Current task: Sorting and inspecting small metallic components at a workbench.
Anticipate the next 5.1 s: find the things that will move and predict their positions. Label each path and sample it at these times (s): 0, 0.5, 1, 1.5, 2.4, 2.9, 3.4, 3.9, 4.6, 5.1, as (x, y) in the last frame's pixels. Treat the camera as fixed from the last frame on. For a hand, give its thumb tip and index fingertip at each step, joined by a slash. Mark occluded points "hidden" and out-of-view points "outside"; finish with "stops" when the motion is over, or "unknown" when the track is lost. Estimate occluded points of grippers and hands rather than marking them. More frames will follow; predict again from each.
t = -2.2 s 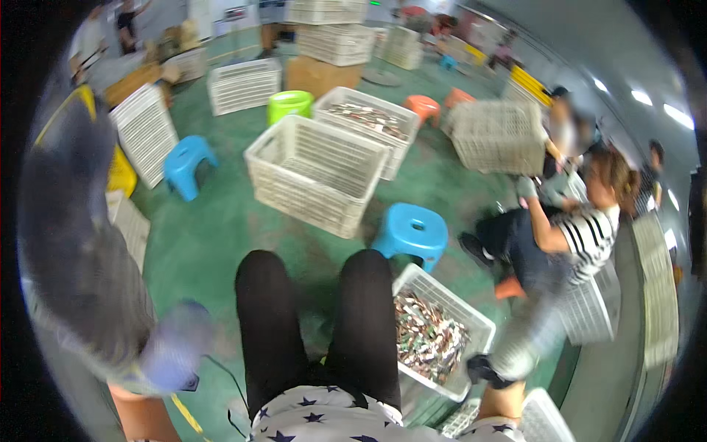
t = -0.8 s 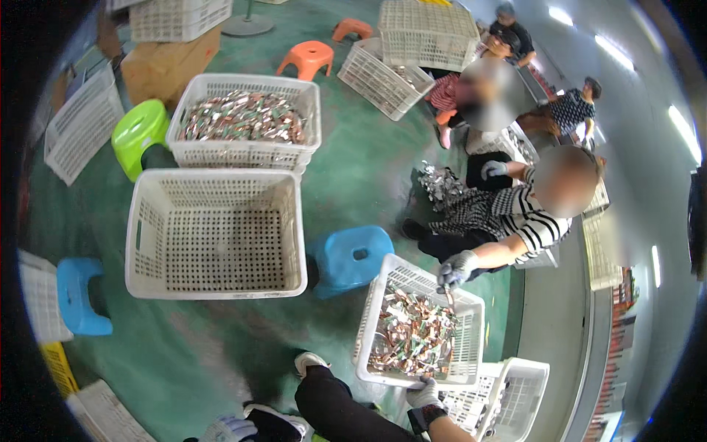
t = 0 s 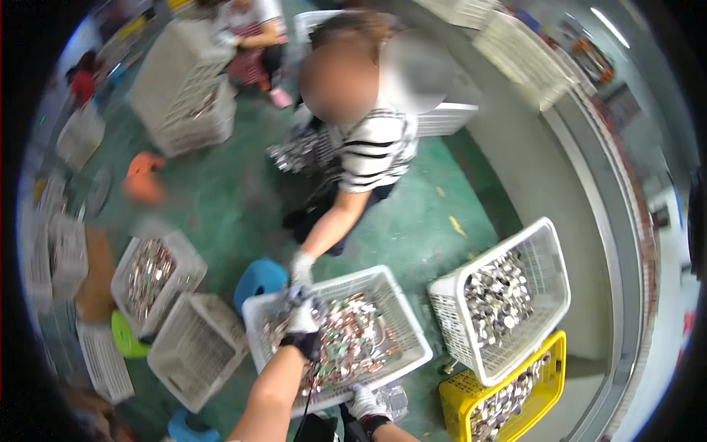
white plastic basket of copper-colored metal parts: (337, 337) (414, 379) outside outside outside outside outside stops
left hand: (322, 302)/(326, 302) (322, 399)/(331, 403) outside unknown
right hand: (357, 387)/(359, 385) outside/(394, 438) outside outside unknown

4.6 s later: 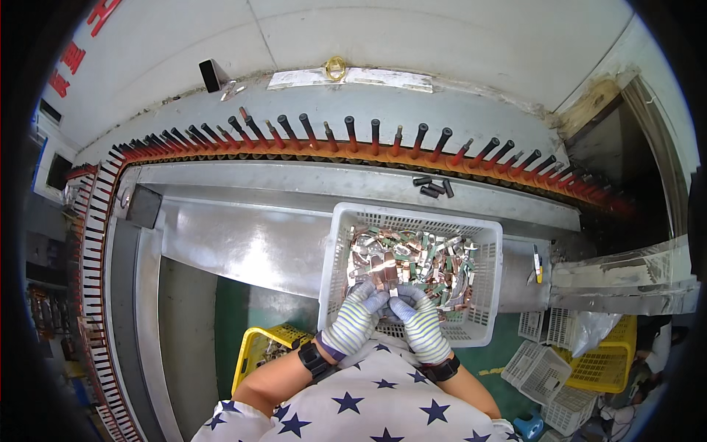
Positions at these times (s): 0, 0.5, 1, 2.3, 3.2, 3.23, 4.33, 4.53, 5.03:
bunch of copper and green metal strips: (382, 277) (367, 283) (368, 276) (349, 269) (358, 281) (358, 281) (357, 274) (348, 268) (345, 270)
left hand: (385, 298)/(391, 280) (369, 303)/(379, 287) (367, 293)/(374, 282) (363, 279)/(371, 272) (367, 296)/(377, 286) (367, 296)/(377, 285) (367, 285)/(375, 278) (360, 276)/(365, 269) (355, 280)/(361, 275)
right hand: (396, 302)/(395, 292) (377, 309)/(379, 303) (373, 299)/(375, 295) (400, 285)/(408, 283) (375, 299)/(371, 302) (375, 299)/(371, 303) (375, 288)/(373, 291) (394, 270)/(394, 266) (403, 277)/(404, 268)

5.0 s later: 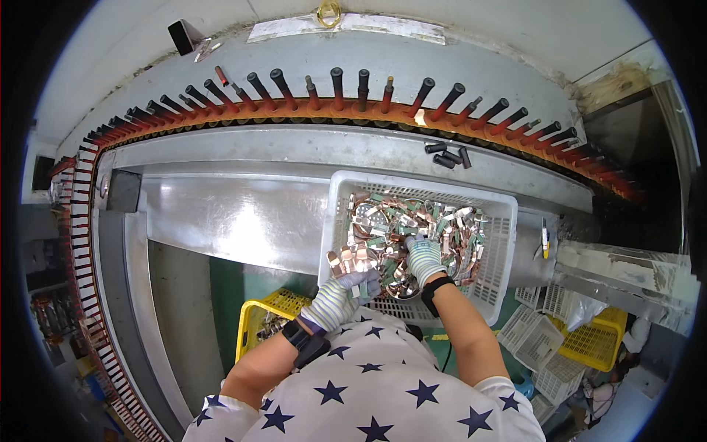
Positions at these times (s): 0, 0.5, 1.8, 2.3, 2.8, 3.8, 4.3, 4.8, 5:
bunch of copper and green metal strips: (350, 263) (354, 276) (349, 266) (344, 271) (348, 274) (363, 277) (367, 272) (349, 263) (347, 263)
left hand: (363, 276)/(369, 267) (368, 287)/(373, 270) (363, 282)/(366, 272) (361, 287)/(365, 279) (364, 290)/(369, 280) (373, 297)/(379, 281) (377, 293)/(381, 277) (361, 279)/(362, 264) (357, 279)/(358, 266)
right hand: (412, 255)/(412, 245) (402, 283)/(398, 276) (412, 264)/(410, 255) (407, 273)/(410, 261) (411, 284)/(406, 277) (395, 289)/(387, 284) (390, 284)/(384, 285) (403, 279)/(402, 270) (404, 281)/(402, 274)

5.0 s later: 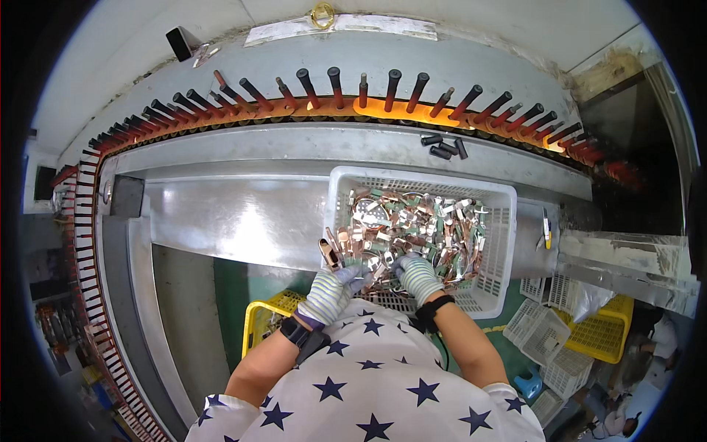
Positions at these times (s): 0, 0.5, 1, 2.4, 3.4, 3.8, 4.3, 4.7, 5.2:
bunch of copper and green metal strips: (345, 254) (347, 256) (354, 262) (360, 256) (361, 254) (359, 253) (359, 254) (354, 254) (282, 218)
bunch of copper and green metal strips: hidden hidden hidden hidden hidden (394, 243) (405, 243) (401, 245) (419, 258)
left hand: (355, 270)/(355, 257) (362, 277)/(360, 259) (367, 285)/(365, 263) (367, 282)/(366, 259) (370, 277)/(376, 260) (371, 274)/(380, 262) (372, 277)/(380, 265) (361, 271)/(370, 263) (290, 228)/(292, 226)
right hand: (403, 273)/(401, 266) (408, 275)/(403, 265) (389, 284)/(387, 271) (391, 276)/(384, 274) (384, 268)/(382, 271) (397, 263)/(395, 258) (405, 263)/(398, 258) (405, 264)/(399, 259) (424, 265)/(421, 262)

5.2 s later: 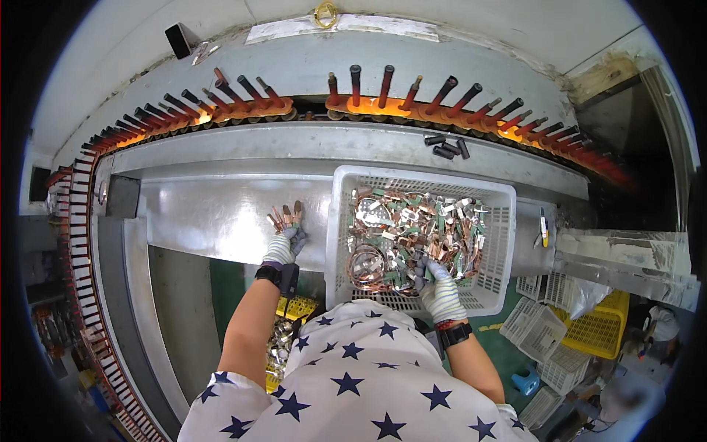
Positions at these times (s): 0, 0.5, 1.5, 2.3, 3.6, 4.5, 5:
bunch of copper and green metal strips: (428, 256) (425, 257) (447, 259) (399, 276) (382, 269) (367, 258) (372, 268)
left hand: (295, 228)/(297, 226) (292, 230)/(273, 215) (417, 260)/(414, 242) (395, 301)/(402, 284) (391, 279)/(401, 270) (379, 263)/(385, 256) (384, 277)/(390, 265)
right hand: (432, 263)/(429, 260) (429, 269)/(427, 267) (448, 269)/(444, 265) (417, 290)/(411, 281) (392, 283)/(375, 284) (422, 247)/(430, 244) (412, 282)/(406, 279)

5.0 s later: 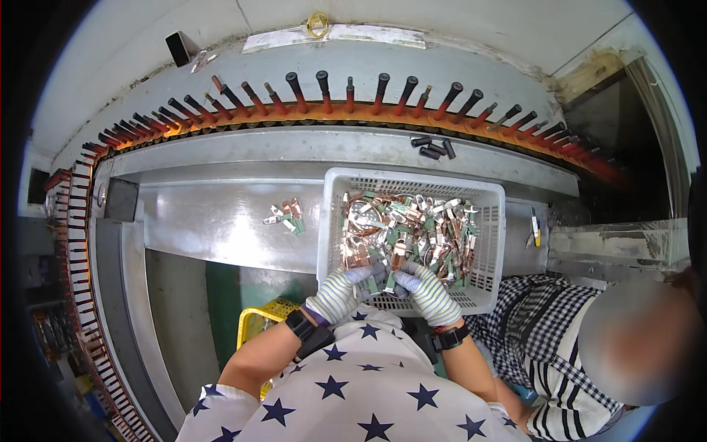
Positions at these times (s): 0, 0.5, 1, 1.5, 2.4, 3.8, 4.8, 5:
bunch of copper and green metal strips: (359, 262) (365, 268) (367, 260) (361, 252) (356, 263) (353, 253) (355, 249) (357, 247)
right hand: (399, 275)/(393, 273) (396, 280)/(388, 280) (384, 274)/(380, 278) (434, 255)/(448, 252) (416, 254)/(431, 246) (413, 269)/(416, 258) (392, 279)/(385, 269) (395, 277)/(388, 267)

